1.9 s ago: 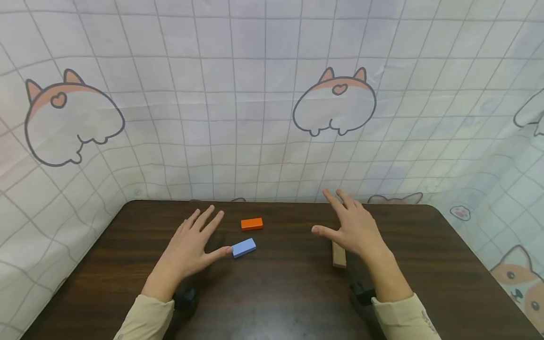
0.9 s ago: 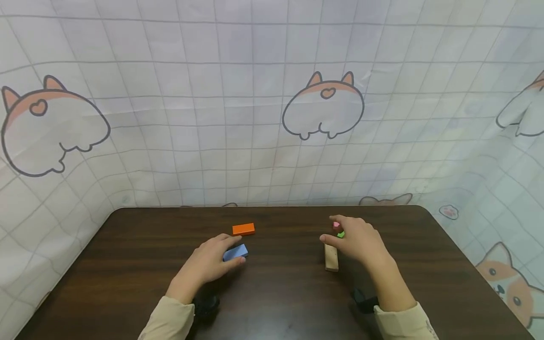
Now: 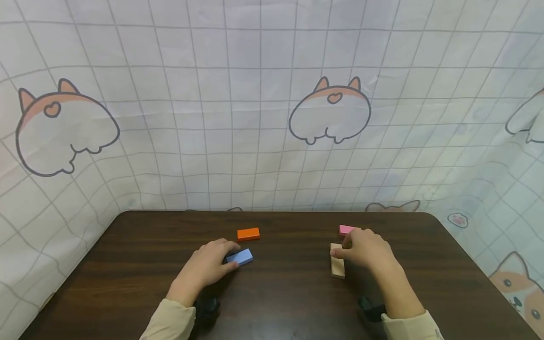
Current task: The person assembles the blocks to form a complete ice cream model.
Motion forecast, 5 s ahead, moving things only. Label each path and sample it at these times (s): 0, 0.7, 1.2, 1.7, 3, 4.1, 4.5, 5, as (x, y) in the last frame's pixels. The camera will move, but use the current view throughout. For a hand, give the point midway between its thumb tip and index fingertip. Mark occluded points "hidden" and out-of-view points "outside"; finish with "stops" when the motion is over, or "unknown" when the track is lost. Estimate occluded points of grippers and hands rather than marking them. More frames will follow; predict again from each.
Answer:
light blue block: (241, 258) (241, 257) (241, 258) (241, 258) (244, 258) (249, 259) (253, 260) (260, 261)
long plain wooden block: (337, 261) (337, 261) (337, 261) (332, 263) (314, 268) (303, 274) (299, 276) (297, 278)
left hand: (241, 254) (239, 254) (238, 256) (238, 257) (241, 256) (246, 258) (249, 259) (254, 260)
right hand: (333, 249) (331, 257) (334, 260) (330, 262) (313, 268) (301, 273) (297, 275) (294, 277)

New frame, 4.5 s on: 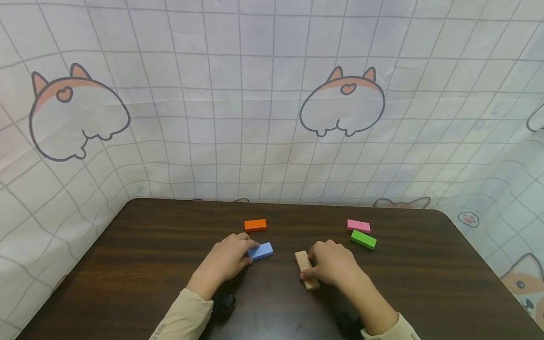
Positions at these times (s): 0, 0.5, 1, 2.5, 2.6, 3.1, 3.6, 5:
light blue block: (260, 251) (267, 253) (272, 255) (279, 256) (279, 255) (278, 252) (279, 251) (286, 253)
long plain wooden block: (306, 269) (303, 271) (300, 272) (294, 278) (292, 279) (287, 279) stops
left hand: (256, 250) (260, 252) (265, 254) (273, 262) (273, 262) (272, 260) (273, 258) (280, 261)
right hand: (304, 268) (301, 270) (297, 271) (291, 274) (289, 274) (285, 275) (289, 251) (289, 269)

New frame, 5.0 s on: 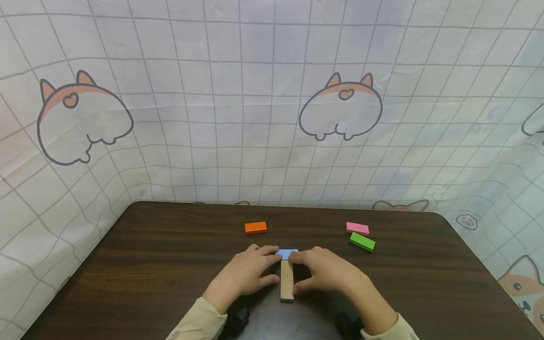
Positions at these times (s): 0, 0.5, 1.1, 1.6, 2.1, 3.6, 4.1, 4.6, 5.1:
left hand: (280, 263) (280, 263) (281, 264) (290, 272) (290, 280) stops
right hand: (289, 271) (289, 270) (289, 269) (290, 266) (321, 240) (356, 240) (356, 240) (358, 237) (357, 243)

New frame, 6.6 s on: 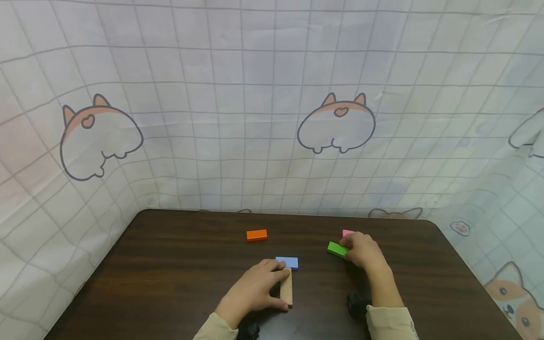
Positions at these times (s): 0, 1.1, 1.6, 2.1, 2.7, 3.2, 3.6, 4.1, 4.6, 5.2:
green block: (339, 250) (322, 248) (317, 249) (312, 250) (302, 251) (299, 252) (296, 252) (295, 252) (291, 252) (288, 252)
right hand: (340, 247) (323, 247) (318, 246) (313, 247) (304, 248) (300, 249) (297, 250) (297, 250) stops

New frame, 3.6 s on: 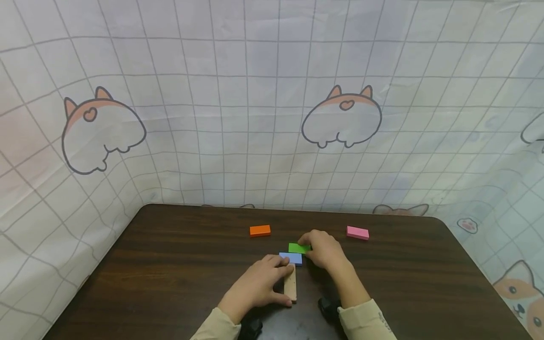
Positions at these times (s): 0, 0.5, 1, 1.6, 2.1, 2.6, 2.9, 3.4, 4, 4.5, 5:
left hand: (293, 280) (292, 279) (293, 279) (293, 280) (293, 280) (292, 280) (293, 279) (293, 279) (289, 282) (282, 266) (256, 239)
right hand: (301, 246) (300, 246) (298, 246) (296, 245) (296, 246) (296, 244) (297, 242) (289, 256) (289, 262) stops

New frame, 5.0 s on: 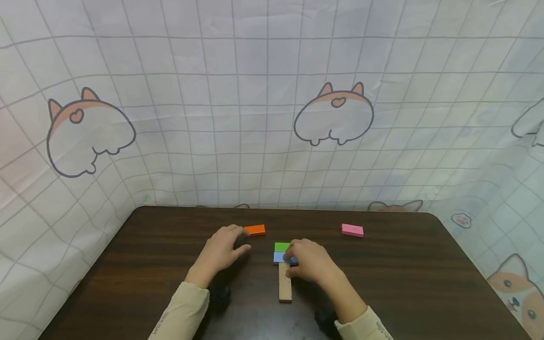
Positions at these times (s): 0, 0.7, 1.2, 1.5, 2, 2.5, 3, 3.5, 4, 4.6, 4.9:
orange block: (254, 230) (254, 230) (255, 230) (257, 231) (262, 233) (266, 235) (271, 237) (275, 238) (279, 239) stops

